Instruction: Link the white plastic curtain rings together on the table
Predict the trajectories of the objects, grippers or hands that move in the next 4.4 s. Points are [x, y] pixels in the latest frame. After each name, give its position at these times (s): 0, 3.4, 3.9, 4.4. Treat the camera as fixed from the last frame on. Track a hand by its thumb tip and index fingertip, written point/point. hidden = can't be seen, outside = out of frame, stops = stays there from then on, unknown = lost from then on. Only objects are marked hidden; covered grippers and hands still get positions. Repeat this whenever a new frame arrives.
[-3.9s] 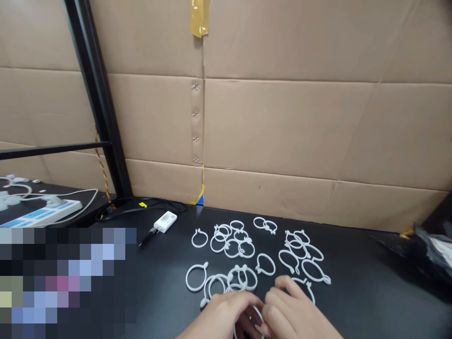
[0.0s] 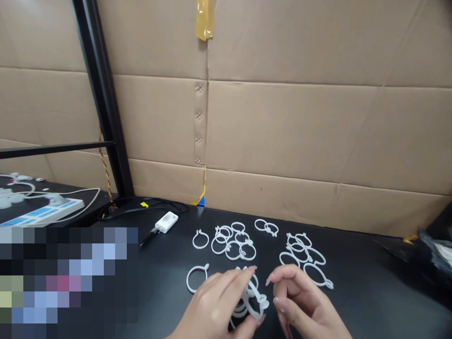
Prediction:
white plastic curtain ring: [254, 299] [247, 289] stops
white plastic curtain ring: [287, 327] hidden hidden [257, 303]
left hand: [252, 306]/[256, 271] [240, 298]/[260, 291] [249, 302]/[261, 286] [253, 305]/[256, 271]

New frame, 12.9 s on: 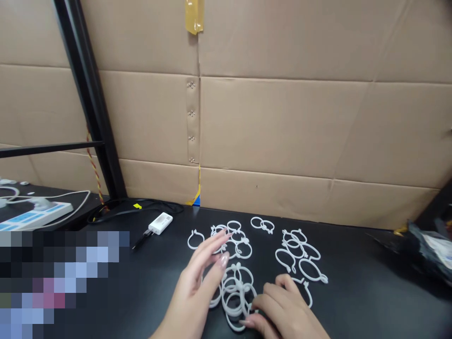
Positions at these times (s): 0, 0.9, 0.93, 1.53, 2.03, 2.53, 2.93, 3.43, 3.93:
white plastic curtain ring: [285, 259] [271, 267] [273, 278] [275, 302] [278, 330] [265, 328] [263, 328] [262, 303] [257, 300]
left hand: [225, 259]/[231, 238] [231, 269]/[240, 255] [234, 275]/[243, 257] [235, 293]/[250, 274] [236, 292]/[251, 275] [243, 303]/[250, 274] [242, 300]/[250, 276] [259, 325]/[252, 283] [249, 303]/[254, 301]

